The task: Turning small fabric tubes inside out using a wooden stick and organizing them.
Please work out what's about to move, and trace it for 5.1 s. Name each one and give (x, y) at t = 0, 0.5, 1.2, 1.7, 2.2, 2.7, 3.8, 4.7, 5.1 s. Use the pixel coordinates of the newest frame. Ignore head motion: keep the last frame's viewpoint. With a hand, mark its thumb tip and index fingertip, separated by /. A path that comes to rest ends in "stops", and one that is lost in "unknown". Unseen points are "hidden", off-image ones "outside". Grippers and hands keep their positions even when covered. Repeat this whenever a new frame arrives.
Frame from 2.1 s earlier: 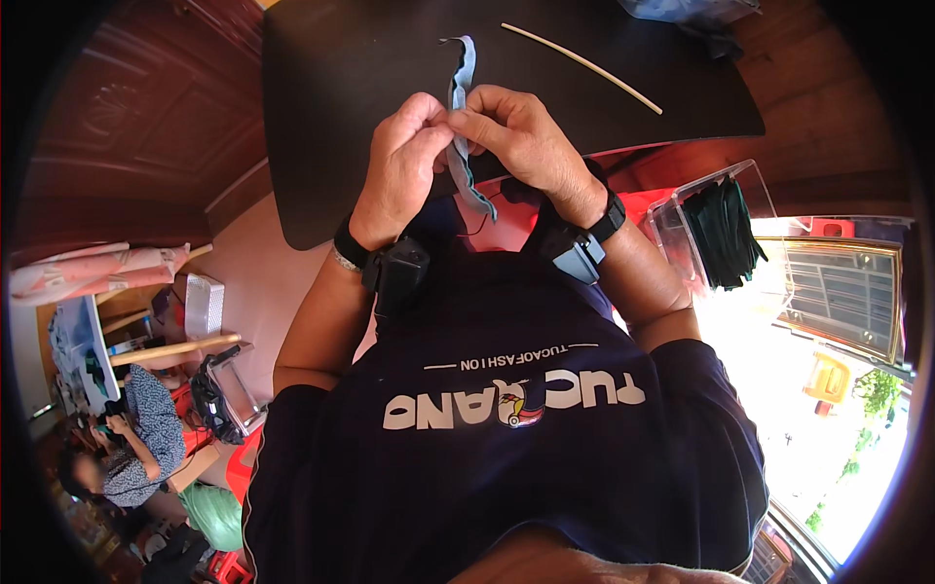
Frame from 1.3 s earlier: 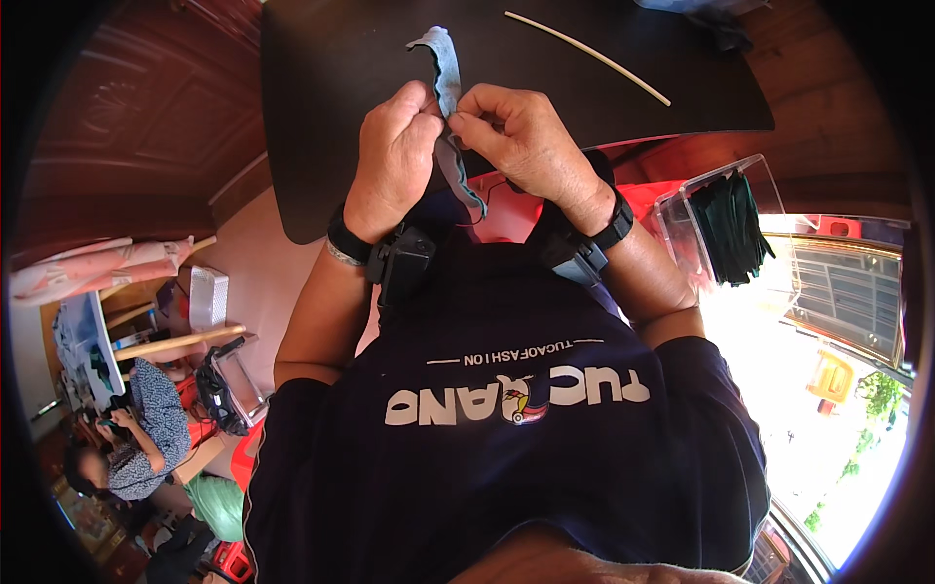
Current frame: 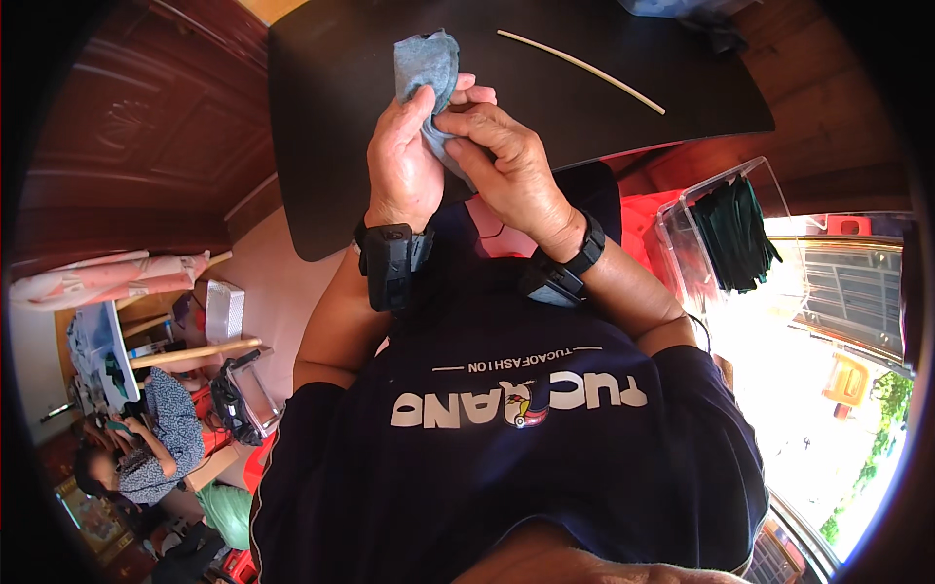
teal fabric tube with pale blue reverse: (438, 105) (437, 79) (438, 156) (424, 144) (452, 186) (460, 176) (470, 144) (471, 132) (429, 145)
left hand: (413, 88)/(467, 78) (431, 112)/(447, 100) (473, 154)/(478, 150) (481, 145)/(484, 129) (437, 120)/(457, 131) (443, 136)/(453, 153) (462, 155)/(450, 163) (466, 151)/(462, 151) (416, 137)/(428, 127)
right hand: (455, 147)/(437, 123) (474, 148)/(454, 81) (465, 159)/(440, 140) (458, 137)/(435, 140) (450, 185)/(435, 158) (467, 139)/(464, 127) (477, 129)/(493, 118) (472, 134)/(485, 117) (465, 148)/(452, 104)

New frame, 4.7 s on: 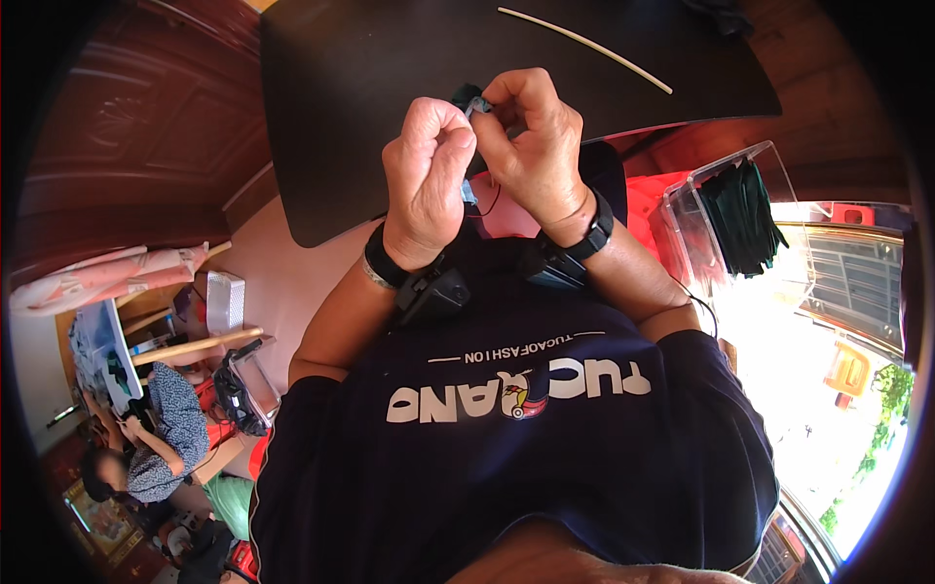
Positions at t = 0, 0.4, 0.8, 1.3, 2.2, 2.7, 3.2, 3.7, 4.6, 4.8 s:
teal fabric tube with pale blue reverse: (472, 109) (428, 125) (442, 144) (425, 149) (385, 125) (432, 125) (428, 148) (431, 145) (426, 152) (430, 156)
left hand: (468, 130)/(463, 129) (415, 116)/(427, 106) (416, 131)/(437, 127) (403, 124)/(421, 119) (383, 126)/(379, 127) (431, 151)/(436, 141) (401, 121)/(428, 117) (415, 121)/(418, 136) (404, 120)/(417, 135) (414, 120)/(428, 134)
right hand: (473, 112)/(486, 95) (466, 126)/(452, 82) (465, 132)/(459, 117) (452, 149)/(443, 121) (529, 75)/(542, 68) (441, 118)/(438, 118) (442, 129)/(437, 123) (446, 135)/(442, 124) (438, 143)/(437, 138) (440, 158)/(444, 147)

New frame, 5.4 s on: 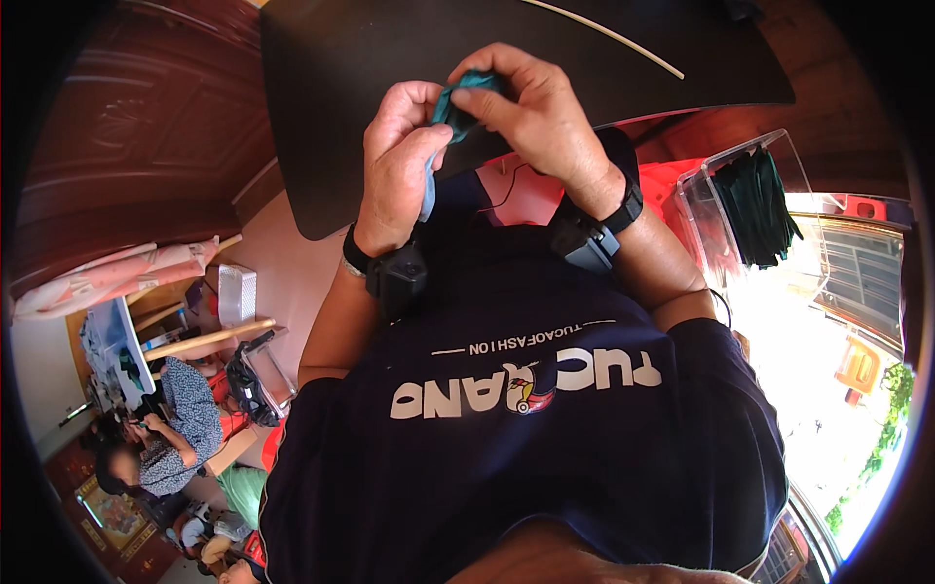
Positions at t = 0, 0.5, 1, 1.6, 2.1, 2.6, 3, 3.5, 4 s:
teal fabric tube with pale blue reverse: (450, 117) (451, 122) (446, 135) (480, 126) (438, 71) (453, 127) (436, 145) (442, 121) (442, 133)
left hand: (441, 126)/(445, 95) (424, 133)/(435, 128) (437, 148)/(447, 137) (430, 174)/(490, 116) (384, 143)/(444, 70) (413, 126)/(442, 104) (403, 118)/(427, 105) (410, 108)/(420, 114) (434, 113)/(442, 118)
right hand: (449, 108)/(453, 82) (506, 60)/(516, 42) (466, 112)/(460, 104) (478, 95)/(467, 92) (473, 95)/(473, 82) (465, 88)/(458, 82) (445, 126)/(435, 121) (460, 103)/(453, 89) (459, 126)/(453, 103)

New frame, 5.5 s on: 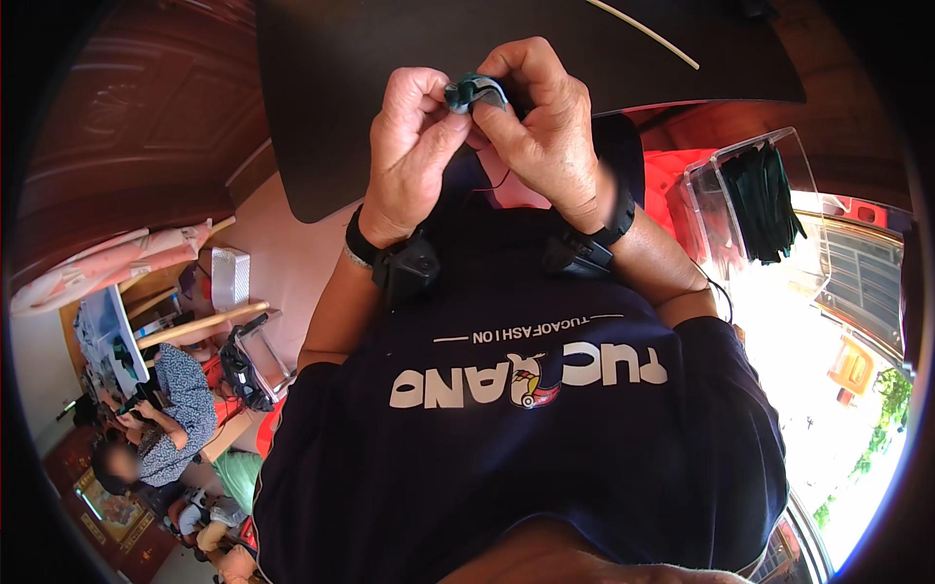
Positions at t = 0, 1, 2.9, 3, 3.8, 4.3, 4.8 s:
teal fabric tube with pale blue reverse: (473, 93) (465, 88) (348, 24) (349, 23) (390, 9) (389, 18) (415, 21)
thin wooden stick: (618, 13) (618, 13) (598, 4) outside (504, 56) (497, 70) (473, 60)
left hand: (463, 112)/(454, 89) (447, 93)/(437, 79) (348, 30)/(353, 7) (349, 30)/(353, 6) (368, 39)/(368, 5) (389, 39)/(369, 1) (402, 39)/outside
right hand: (472, 98)/(484, 79) (469, 105)/(481, 87) (621, 12)/(631, 14) (617, 12)/(626, 15) (552, 77)/(547, 69) (513, 83)/(503, 79) (504, 86)/(487, 83)

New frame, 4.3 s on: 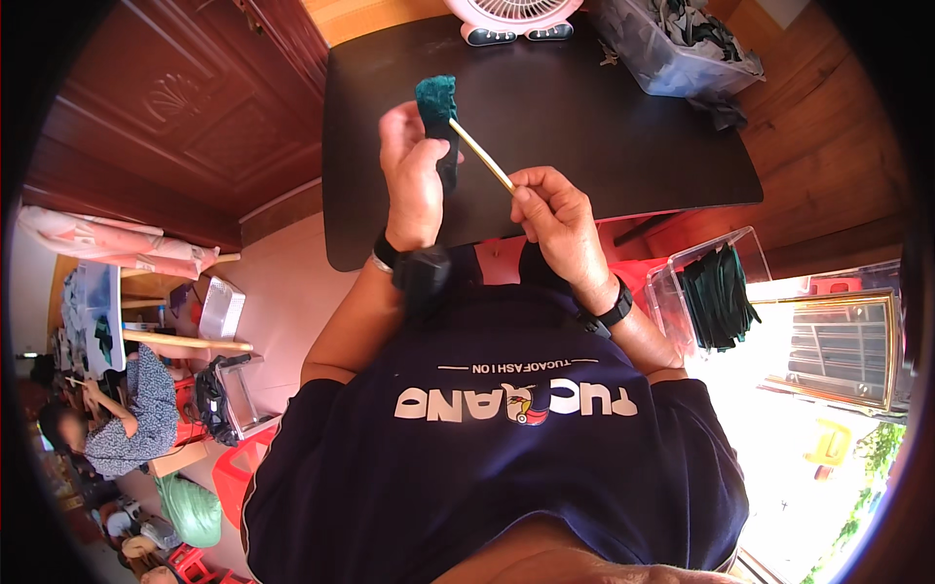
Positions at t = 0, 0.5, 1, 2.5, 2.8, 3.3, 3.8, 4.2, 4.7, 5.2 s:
teal fabric tube with pale blue reverse: (440, 126) (458, 134) (450, 144) (470, 146) (467, 147) (462, 167) (464, 166) (468, 166) (462, 168) (466, 180)
thin wooden stick: (507, 182) (494, 172) (498, 178) (505, 181) (510, 182) (508, 195) (501, 203) (509, 200) (499, 199) (497, 207)
left hand: (437, 142)/(429, 107) (447, 146)/(458, 102) (419, 131)/(443, 98) (450, 135)/(476, 134) (403, 127)/(416, 82) (416, 141)/(448, 130) (420, 138)/(447, 133) (424, 145)/(452, 141) (411, 142)/(434, 136) (430, 155)/(456, 156)
right hand: (516, 193)/(509, 188) (510, 194)/(498, 190) (519, 199)/(509, 198) (513, 193)/(497, 199) (521, 190)/(505, 197) (521, 206)/(508, 210) (511, 212)/(499, 221) (515, 210)/(511, 209) (509, 212)/(500, 220) (508, 208)/(500, 224)

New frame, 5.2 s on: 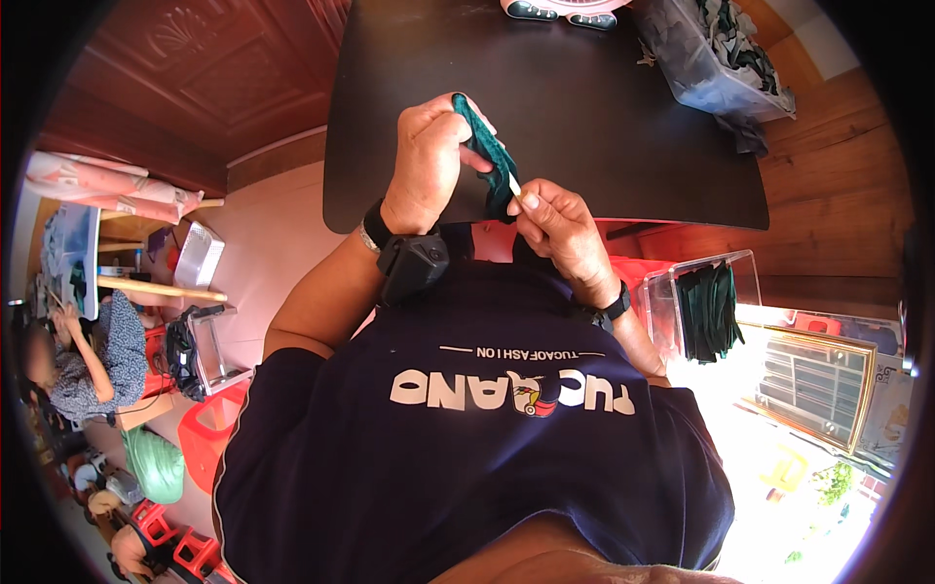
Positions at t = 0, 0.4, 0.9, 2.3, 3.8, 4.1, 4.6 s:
teal fabric tube with pale blue reverse: (491, 155) (477, 128) (571, 113) (501, 122) (503, 162) (500, 143) (499, 138)
thin wooden stick: (516, 188) (513, 175) (573, 148) (525, 173) (510, 195) (516, 178) (519, 176)
left hand: (458, 122)/(485, 128) (455, 130)/(481, 117) (460, 190)/(472, 204) (475, 95)/(503, 99) (483, 123)/(488, 127) (469, 107)/(475, 107) (468, 111)/(480, 106)
right hand: (529, 191)/(516, 207) (525, 186)/(512, 201) (574, 162)/(558, 169) (538, 181)/(518, 200) (524, 198)/(507, 225) (522, 191)/(508, 209) (526, 189)/(514, 203)

